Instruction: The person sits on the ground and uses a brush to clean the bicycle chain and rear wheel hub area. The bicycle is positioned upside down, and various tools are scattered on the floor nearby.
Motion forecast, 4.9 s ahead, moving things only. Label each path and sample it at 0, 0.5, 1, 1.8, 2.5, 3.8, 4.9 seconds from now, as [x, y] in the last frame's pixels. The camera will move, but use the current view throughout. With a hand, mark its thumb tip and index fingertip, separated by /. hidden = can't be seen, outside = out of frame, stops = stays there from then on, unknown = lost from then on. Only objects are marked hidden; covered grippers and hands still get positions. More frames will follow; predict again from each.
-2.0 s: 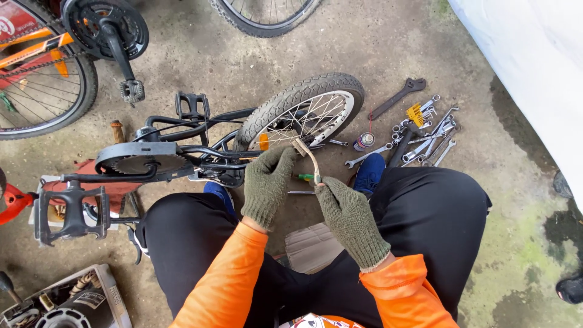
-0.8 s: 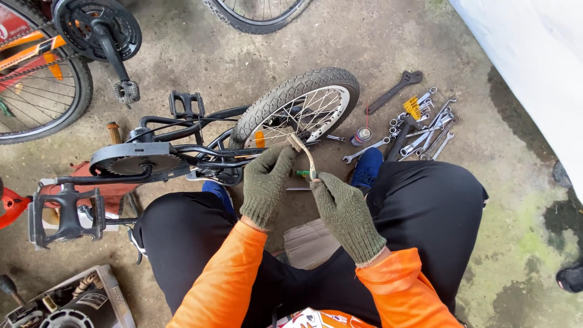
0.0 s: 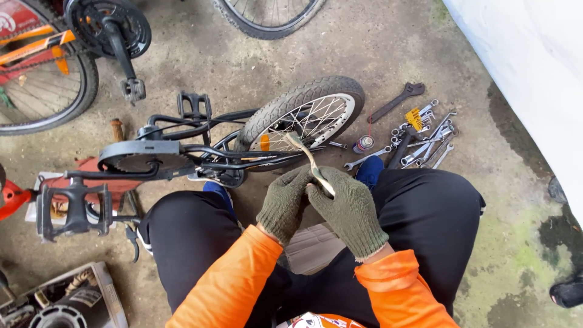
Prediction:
worn white and green toothbrush: [313, 165] [312, 161] [307, 164] [334, 145] [340, 144] [339, 148] [317, 171]
left hand: [314, 184]/[324, 174] [312, 169]/[311, 165] [313, 165]/[313, 166] [319, 173]/[320, 172] [327, 176]/[327, 162] [325, 181]/[324, 165] [298, 162]/[298, 154]
right hand: [296, 182]/[313, 170] [314, 185]/[318, 170] [298, 185]/[309, 169] [320, 170]/[322, 169] [341, 169]/[329, 183] [346, 179]/[334, 182] [325, 196]/[322, 186]

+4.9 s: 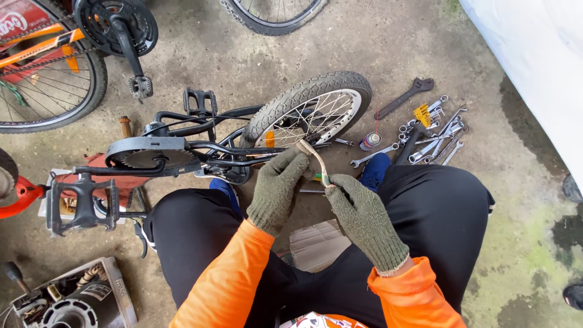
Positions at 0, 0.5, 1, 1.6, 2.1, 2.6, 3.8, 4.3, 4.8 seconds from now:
small metal nut: hidden hidden hidden hidden hidden hidden [289, 142] [292, 141] [302, 156]
left hand: [303, 158]/[303, 150] [299, 158]/[302, 155] [299, 157]/[300, 153] [297, 156]/[298, 150] [299, 158]/[301, 152] [300, 156]/[302, 151] [286, 149]/[290, 141] [286, 147]/[289, 141] [299, 159]/[309, 156]

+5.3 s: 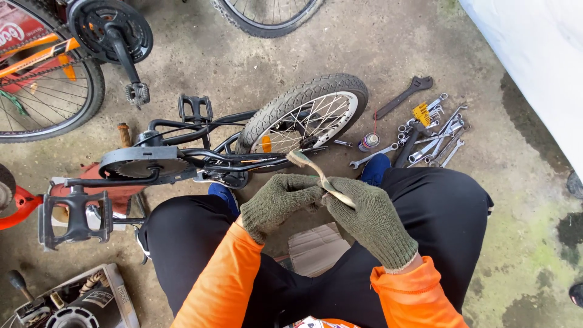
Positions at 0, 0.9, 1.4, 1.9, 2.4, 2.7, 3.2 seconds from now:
worn white and green toothbrush: [322, 176] [333, 157] [339, 155] [332, 159] [327, 157] [328, 156] [320, 153]
left hand: [327, 193]/[328, 188] [307, 170]/[310, 159] [318, 177]/[320, 169] [310, 176]/[314, 168] [306, 176]/[315, 165] [308, 177]/[312, 169] [314, 172]/[320, 171]
right hand: [327, 206]/[327, 182] [322, 193]/[322, 186] [317, 177]/[328, 172] [312, 175]/[328, 167] [306, 177]/[328, 167] [310, 173]/[330, 166] [310, 181]/[319, 165]

